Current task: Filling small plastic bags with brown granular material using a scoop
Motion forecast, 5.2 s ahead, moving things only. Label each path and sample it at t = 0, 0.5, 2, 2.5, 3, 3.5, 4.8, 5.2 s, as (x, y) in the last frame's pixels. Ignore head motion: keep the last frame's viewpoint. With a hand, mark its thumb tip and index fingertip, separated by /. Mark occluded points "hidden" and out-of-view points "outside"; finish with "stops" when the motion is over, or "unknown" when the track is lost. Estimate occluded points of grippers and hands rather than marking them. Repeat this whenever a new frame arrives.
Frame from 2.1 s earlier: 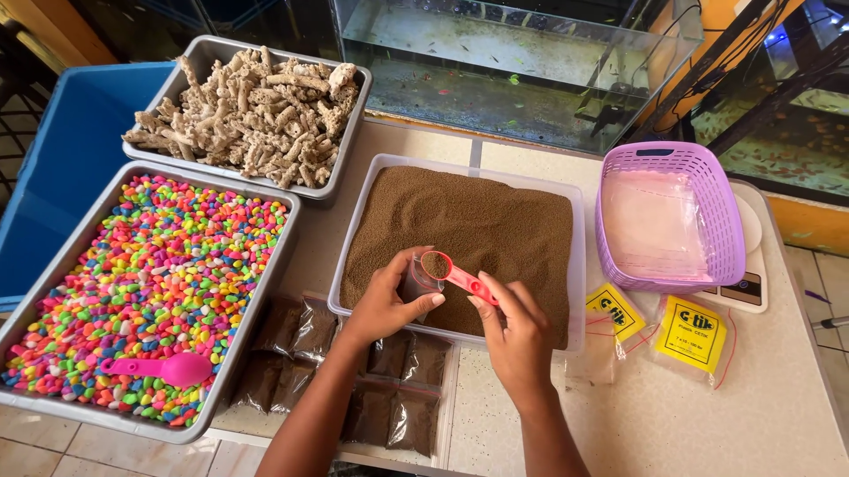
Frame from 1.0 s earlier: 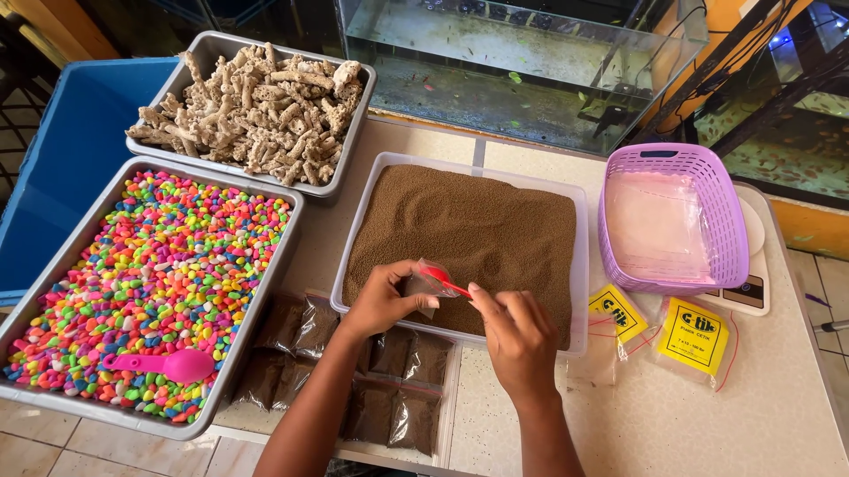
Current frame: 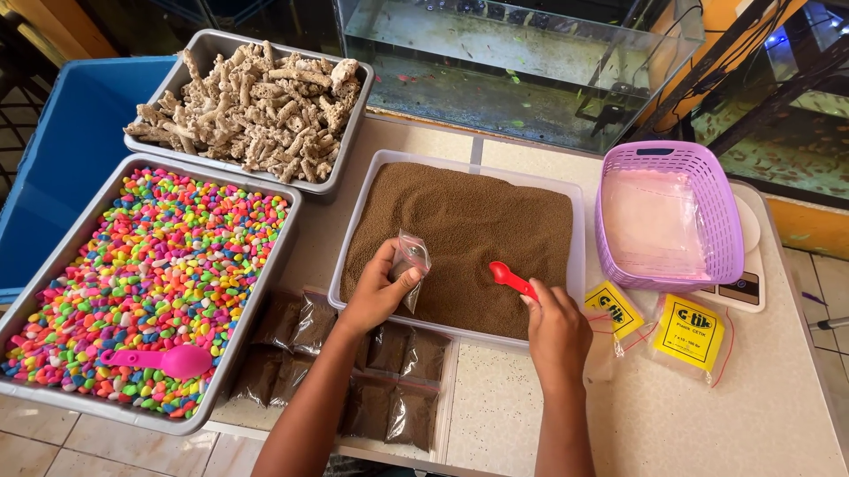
red measuring scoop: (515, 282) (498, 283) (466, 277) (458, 282) (447, 285) (459, 277) (489, 286) (493, 276)
small clear zip bag of brown granules: (410, 270) (403, 271) (418, 279) (422, 282) (421, 287) (427, 283) (409, 275) (416, 277)
left hand: (420, 269)/(418, 247) (428, 283)/(417, 242) (442, 303)/(440, 264) (443, 307)/(441, 264) (426, 310)/(444, 255) (440, 315)/(439, 261) (434, 290)/(415, 248) (438, 293)/(429, 250)
right hand: (528, 301)/(532, 281) (506, 297)/(512, 283) (483, 302)/(490, 277) (473, 305)/(481, 282) (470, 304)/(467, 283) (485, 298)/(487, 278) (504, 300)/(506, 285) (507, 295)/(515, 279)

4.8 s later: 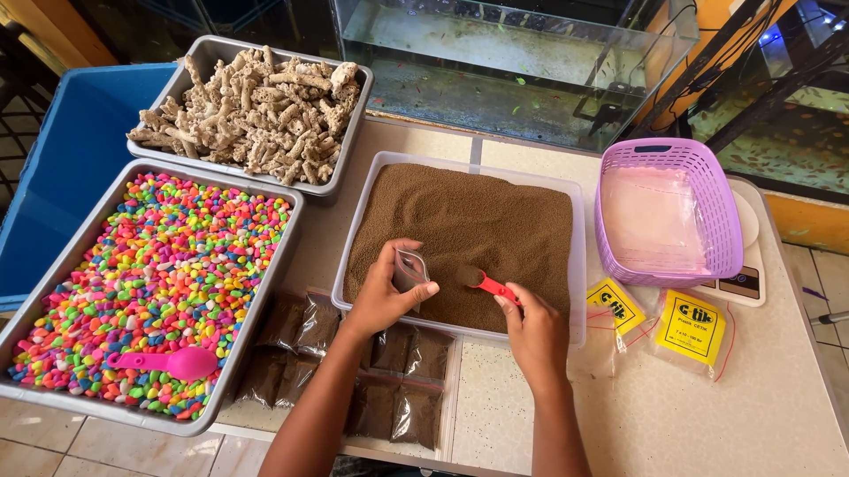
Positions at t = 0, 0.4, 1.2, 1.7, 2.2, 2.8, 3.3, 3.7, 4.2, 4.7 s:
red measuring scoop: (490, 285) (494, 274) (454, 279) (454, 278) (457, 279) (497, 266) (492, 284) (486, 278) (489, 270) (464, 276)
small clear zip bag of brown granules: (410, 274) (417, 276) (419, 279) (427, 287) (427, 281) (420, 275) (411, 269) (414, 273) (419, 277) (423, 280)
left hand: (435, 290)/(416, 248) (440, 291)/(430, 249) (445, 294)/(439, 252) (443, 317)/(439, 242) (441, 312)/(440, 264) (424, 278)/(427, 261) (416, 270)/(421, 254) (432, 289)/(418, 249) (436, 289)/(428, 254) (445, 312)/(435, 257)
right hand: (505, 298)/(507, 283) (508, 292)/(516, 277) (473, 297)/(478, 275) (470, 294)/(475, 270) (473, 295)/(473, 271) (510, 291)/(523, 273) (495, 300)/(504, 291) (493, 292)/(502, 280) (505, 291)/(510, 276) (479, 296)/(488, 274)

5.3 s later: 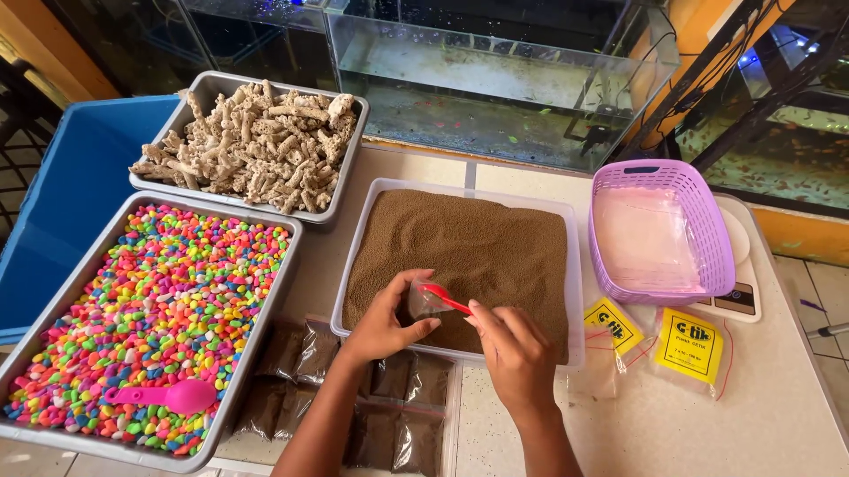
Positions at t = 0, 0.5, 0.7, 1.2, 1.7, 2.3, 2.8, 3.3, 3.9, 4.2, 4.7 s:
red measuring scoop: (448, 299) (492, 290) (505, 304) (488, 308) (487, 314) (488, 299) (462, 294) (449, 302) (455, 299) (500, 297) (478, 313)
small clear zip bag of brown granules: (426, 301) (423, 299) (420, 293) (408, 295) (411, 298) (418, 303) (420, 303) (422, 305) (425, 306) (425, 298) (413, 298)
left hand: (437, 322)/(433, 274) (435, 329)/(427, 285) (424, 302)/(426, 275) (420, 301)/(417, 277) (424, 303)/(422, 278) (431, 309)/(428, 271) (435, 313)/(434, 273) (439, 324)/(435, 273) (439, 336)/(437, 282) (436, 324)/(435, 292) (423, 310)/(418, 264)
right hand: (478, 317)/(473, 304) (510, 310)/(519, 295) (516, 317)/(521, 301) (494, 318)/(499, 304) (487, 325)/(495, 312) (501, 313)/(508, 300) (475, 311)/(484, 291) (463, 316)/(467, 296) (485, 316)/(486, 301) (512, 311)/(518, 294) (478, 324)/(484, 310)

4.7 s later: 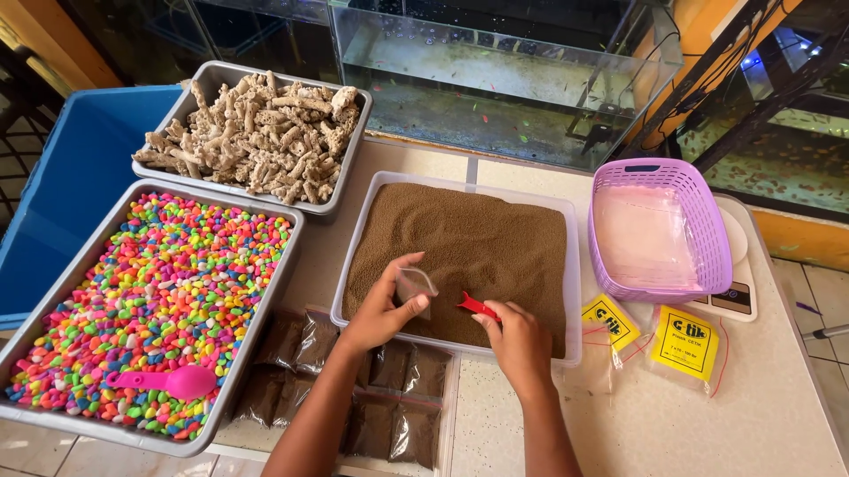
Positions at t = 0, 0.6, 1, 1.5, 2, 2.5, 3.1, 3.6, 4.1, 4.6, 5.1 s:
red measuring scoop: (478, 306) (487, 287) (461, 286) (453, 292) (458, 296) (498, 302) (480, 307) (487, 295) (462, 285) (451, 292) (447, 293)
small clear zip bag of brown granules: (414, 289) (421, 294) (420, 297) (426, 297) (431, 302) (427, 292) (422, 290) (419, 293) (420, 293) (422, 295) (426, 299)
left hand: (423, 301)/(420, 255) (433, 303)/(436, 269) (435, 307)/(436, 269) (433, 316)/(439, 270) (438, 334)/(439, 282) (433, 306)/(437, 281) (431, 308)/(427, 273) (434, 304)/(433, 280) (436, 308)/(433, 276) (429, 314)/(434, 275) (439, 328)/(439, 285)
right hand: (477, 317)/(484, 303) (502, 305)/(509, 288) (474, 305)/(482, 283) (469, 308)/(473, 289) (488, 308)/(484, 300) (509, 312)/(512, 297) (487, 315)/(492, 305) (503, 307)/(506, 295) (479, 302)/(484, 283) (470, 306)/(470, 288) (470, 305)/(467, 293)

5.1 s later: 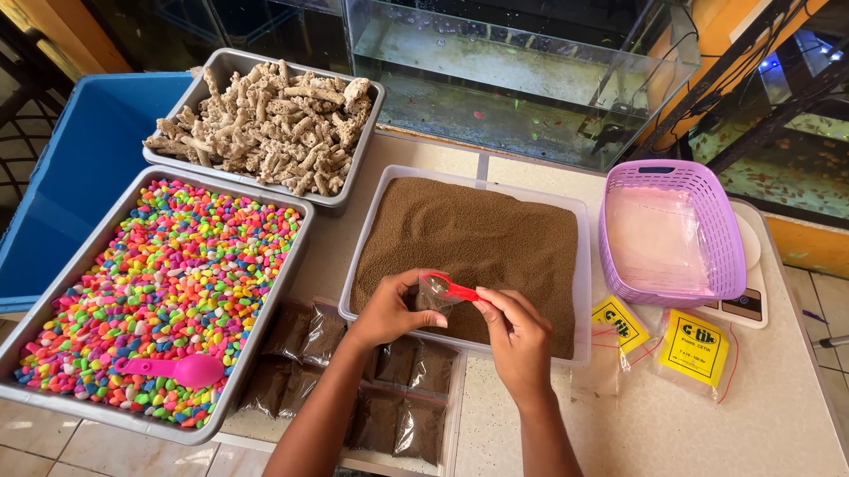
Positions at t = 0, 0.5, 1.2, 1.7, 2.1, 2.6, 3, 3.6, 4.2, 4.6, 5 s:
red measuring scoop: (459, 290) (464, 289) (494, 301) (486, 290) stops
small clear zip bag of brown granules: (435, 295) (437, 294) (435, 296) (437, 306) (439, 308) stops
left hand: (448, 325)/(448, 282) (450, 320)/(453, 284) (451, 320)/(447, 288) (451, 321)/(450, 296) (451, 312)/(452, 306) stops
right hand: (481, 303)/(479, 290) (496, 301)/(490, 293) (497, 306)/(510, 287) (456, 305)/(454, 300) (458, 308)/(455, 306) stops

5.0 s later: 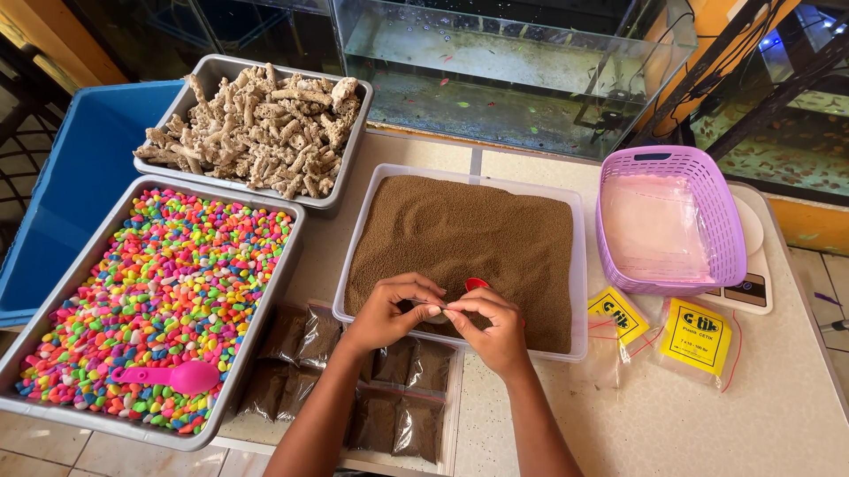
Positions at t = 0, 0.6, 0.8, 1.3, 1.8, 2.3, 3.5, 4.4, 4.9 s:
small clear zip bag of brown granules: (432, 311) (433, 311) (432, 312) (437, 313) (436, 315) (438, 311) (401, 352) (405, 344) (405, 344)
left hand: (441, 309)/(442, 306) (441, 309)/(441, 309) (440, 310)/(439, 308) (439, 306)/(439, 302) (440, 310)/(441, 307) (431, 299)/(432, 300) (392, 367)/(382, 348) (401, 370)/(398, 348) (419, 369)/(418, 345)
right hand: (449, 310)/(448, 308) (449, 312)/(445, 309) (448, 314)/(445, 309) (456, 309)/(452, 307) (448, 312)/(448, 311) (442, 318)/(449, 308) (406, 370)/(416, 344) (462, 376)/(465, 366) (600, 376)/(626, 362)

